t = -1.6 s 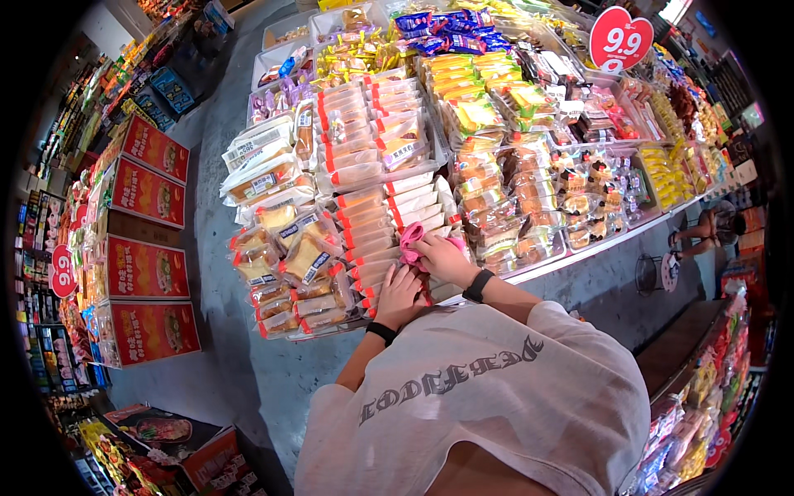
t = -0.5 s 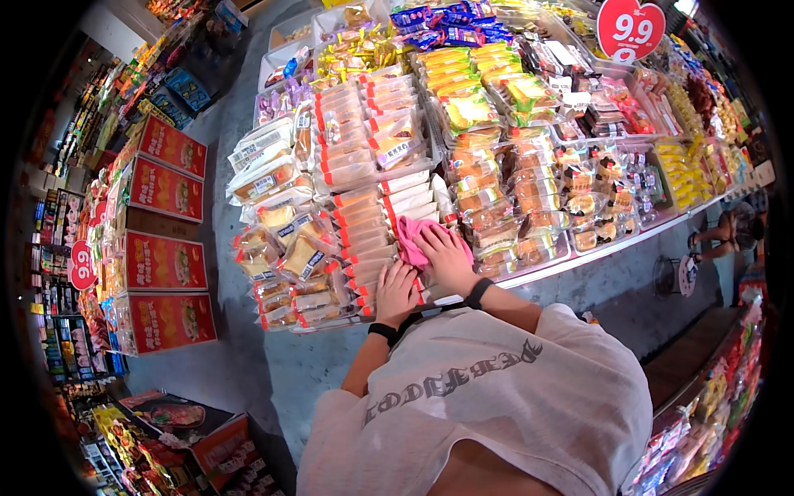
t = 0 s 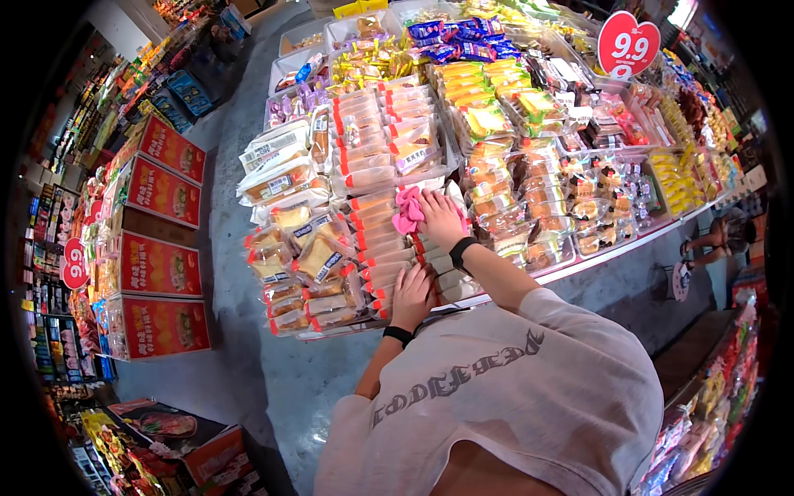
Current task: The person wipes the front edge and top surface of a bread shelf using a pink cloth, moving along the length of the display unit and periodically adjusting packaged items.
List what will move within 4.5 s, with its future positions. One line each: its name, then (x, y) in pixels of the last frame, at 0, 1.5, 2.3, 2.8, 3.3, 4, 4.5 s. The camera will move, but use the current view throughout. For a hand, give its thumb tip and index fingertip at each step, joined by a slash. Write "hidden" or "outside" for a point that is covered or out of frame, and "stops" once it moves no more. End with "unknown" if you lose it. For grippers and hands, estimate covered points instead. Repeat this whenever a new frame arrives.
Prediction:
pink cloth: (416, 210) (443, 298) (481, 288) (462, 297) (430, 314) (439, 309) (473, 284)
left hand: (431, 289)/(433, 274) (427, 292)/(422, 274) (438, 280)/(437, 266) (428, 298)/(427, 279) (415, 307)/(424, 287) stops
right hand: (422, 221)/(420, 194) (461, 311)/(448, 301) (484, 306)/(477, 291) (461, 312)/(456, 297) (427, 323)/(420, 312) (447, 319)/(439, 307) (485, 293)/(493, 276)

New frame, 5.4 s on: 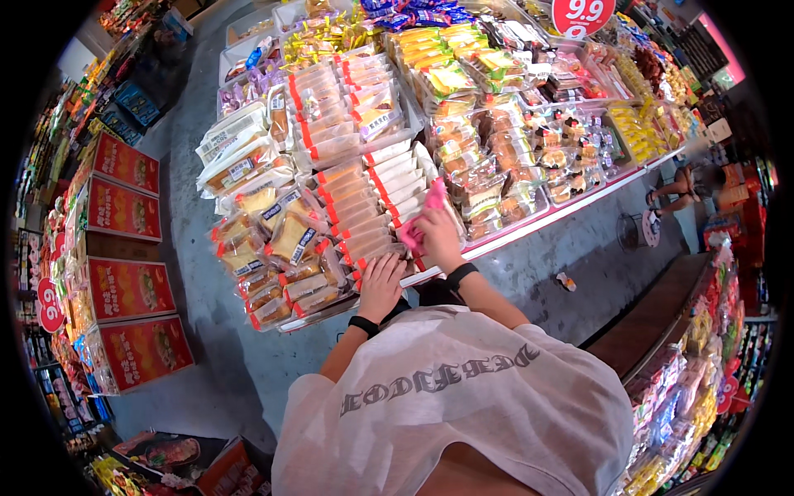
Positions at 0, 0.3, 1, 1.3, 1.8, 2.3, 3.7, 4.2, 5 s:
pink cloth: (421, 219) (400, 230) (401, 218) (386, 229) (413, 227) (420, 223) (417, 212) (398, 225) (382, 234)
left hand: (398, 281)/(403, 262) (397, 282)/(402, 264) (397, 281)/(402, 261) (397, 282)/(398, 263) (399, 269)/(390, 244) (385, 248)/(377, 221) (383, 266)/(374, 244) stops
right hand: (421, 233)/(417, 226) (409, 234)/(400, 223) (410, 217)/(398, 213) (395, 235)/(380, 234) (421, 232)/(414, 223) (429, 244)/(421, 222) (434, 219)/(423, 212) (415, 231)/(399, 220) (395, 241)/(381, 235)

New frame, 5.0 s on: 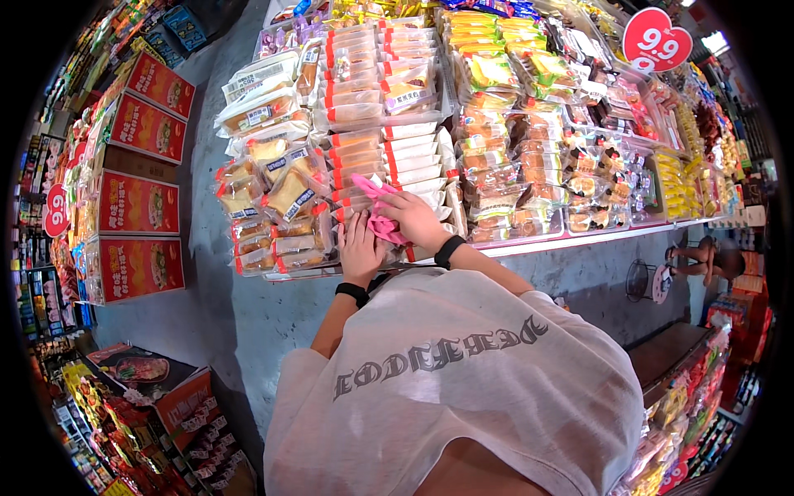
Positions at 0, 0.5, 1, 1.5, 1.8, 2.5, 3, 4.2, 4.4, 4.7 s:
pink cloth: (382, 211) (406, 199) (349, 220) (369, 208) (418, 187) (416, 199) (352, 211) (355, 180) (352, 205) (378, 196)
right hand: (394, 222)/(381, 212) (428, 213)/(421, 196) (369, 245)/(353, 228) (405, 218)/(393, 211) (443, 199)/(441, 184) (419, 210)/(416, 185) (374, 229)/(355, 215) (368, 192)/(356, 187) (368, 220)/(351, 214) (390, 221)/(377, 212)

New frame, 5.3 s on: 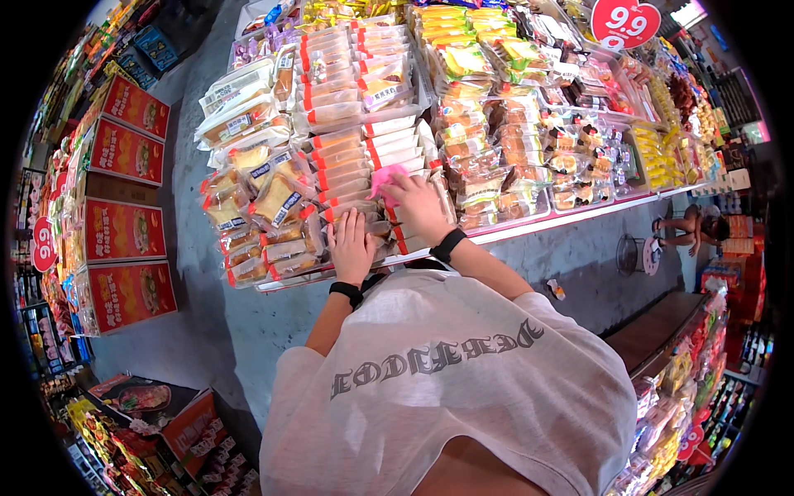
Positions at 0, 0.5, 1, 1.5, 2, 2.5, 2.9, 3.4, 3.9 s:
pink cloth: (388, 181) (378, 193) (412, 208) (399, 192) (392, 177) (398, 172) (406, 191) (416, 201) (403, 199)
left hand: (368, 235)/(361, 215) (368, 236)/(360, 216) (365, 236)/(359, 214) (362, 237)/(356, 214) (360, 255)/(349, 232) (360, 246)/(345, 226) (385, 228)/(380, 203) (391, 229)/(393, 207) (384, 228)/(384, 209)
right hand: (402, 204)/(386, 188) (392, 217)/(376, 205) (420, 230)/(406, 214) (407, 214)/(396, 199) (398, 194)/(386, 180) (411, 196)/(398, 176) (414, 212)/(402, 196) (422, 225)/(412, 207) (416, 224)/(402, 204)

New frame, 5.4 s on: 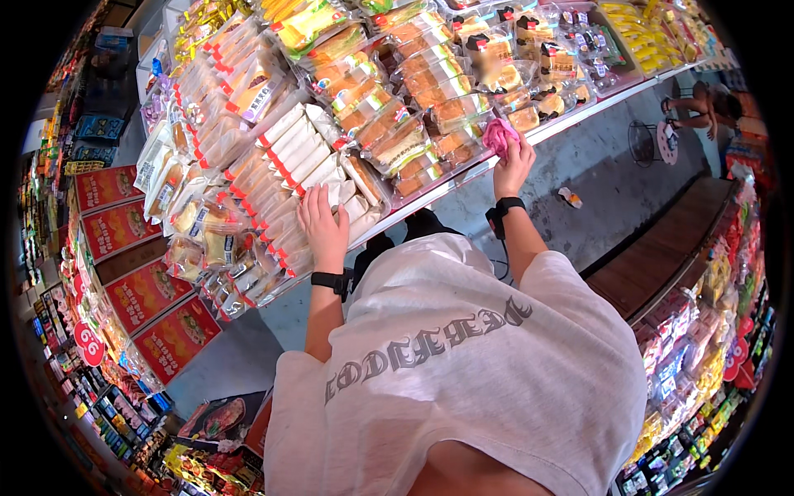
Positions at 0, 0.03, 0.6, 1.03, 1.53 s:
pink cloth: (499, 136) (499, 135) (467, 154) (418, 194) (381, 229)
left hand: (340, 207)/(324, 186) (340, 208)/(324, 186) (334, 236)/(323, 215) (335, 238)/(321, 215) (336, 240)/(330, 217)
right hand: (505, 158)/(505, 138) (505, 158)/(506, 137) (467, 176)/(468, 157) (413, 210)/(418, 191) (383, 246)/(380, 229)

